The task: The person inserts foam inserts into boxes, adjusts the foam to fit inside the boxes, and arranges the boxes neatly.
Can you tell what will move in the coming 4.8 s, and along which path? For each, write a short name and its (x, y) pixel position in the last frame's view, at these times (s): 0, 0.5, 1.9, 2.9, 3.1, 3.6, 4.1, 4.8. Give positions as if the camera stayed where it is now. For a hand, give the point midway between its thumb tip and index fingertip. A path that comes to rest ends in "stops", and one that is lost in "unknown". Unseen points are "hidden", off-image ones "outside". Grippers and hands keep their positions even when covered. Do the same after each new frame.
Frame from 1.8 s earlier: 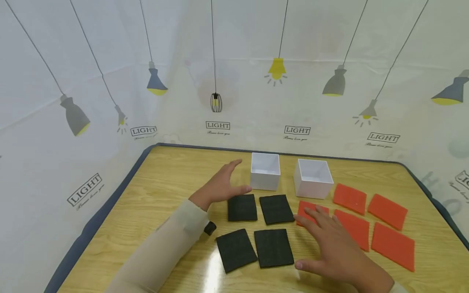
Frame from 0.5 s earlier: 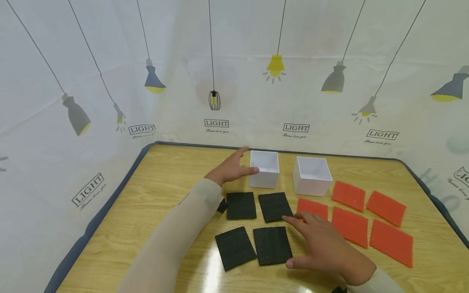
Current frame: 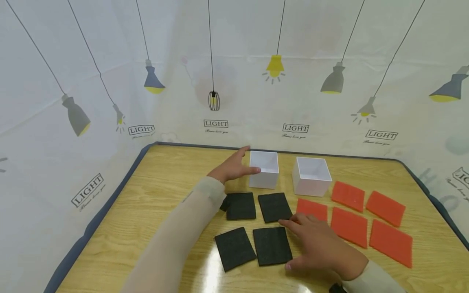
black square foam insert: (272, 246) (272, 246) (272, 245) (275, 234) (275, 230) (276, 220) (279, 207) (278, 190)
right hand: (278, 239) (278, 241) (277, 241) (281, 228) (281, 224) (283, 216) (286, 204) (286, 189)

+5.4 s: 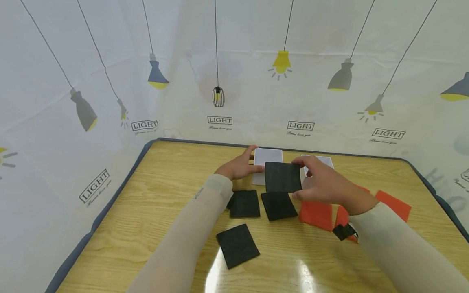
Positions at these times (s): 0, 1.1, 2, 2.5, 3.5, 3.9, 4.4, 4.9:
black square foam insert: (283, 177) (279, 158) (274, 153) (270, 154) stops
right hand: (289, 178) (285, 159) (279, 153) (276, 154) (274, 156) (268, 164) (268, 169) (269, 171)

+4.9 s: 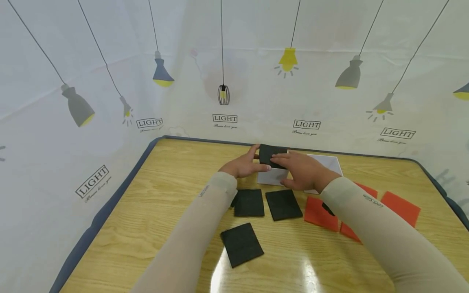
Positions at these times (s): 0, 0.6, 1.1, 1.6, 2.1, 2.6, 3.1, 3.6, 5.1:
right hand: (274, 170) (269, 166) (261, 166) (261, 167) (262, 167) (265, 167) (265, 168) (269, 170) (268, 172)

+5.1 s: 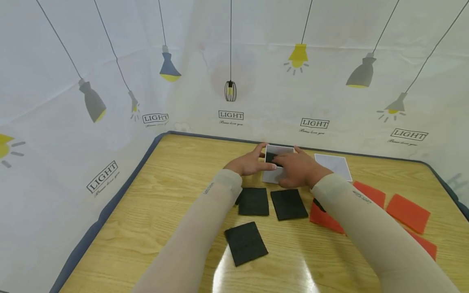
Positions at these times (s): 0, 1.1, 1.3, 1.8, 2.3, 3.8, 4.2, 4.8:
right hand: (274, 170) (276, 168) (276, 173) (268, 195) (261, 214) (253, 236) (255, 234) (261, 227)

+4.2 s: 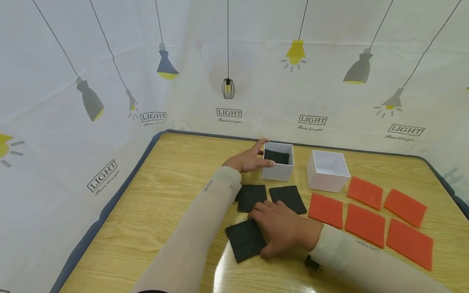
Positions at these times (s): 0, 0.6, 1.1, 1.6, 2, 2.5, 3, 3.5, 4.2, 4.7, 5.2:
black square foam insert: (246, 240) (252, 233) (262, 217) (275, 206) (274, 196) (281, 177) (283, 160) (279, 153) stops
right hand: (254, 231) (260, 224) (270, 210) (278, 200) (283, 189) (289, 174) (290, 161) (287, 154) (284, 152) (284, 151) (277, 163)

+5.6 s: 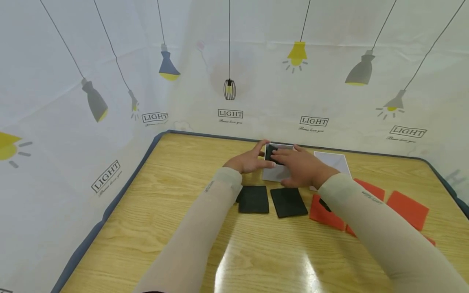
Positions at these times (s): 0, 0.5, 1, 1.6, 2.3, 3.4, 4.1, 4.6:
right hand: (275, 168) (271, 170) (271, 167) (275, 169) (285, 183) (291, 198) stops

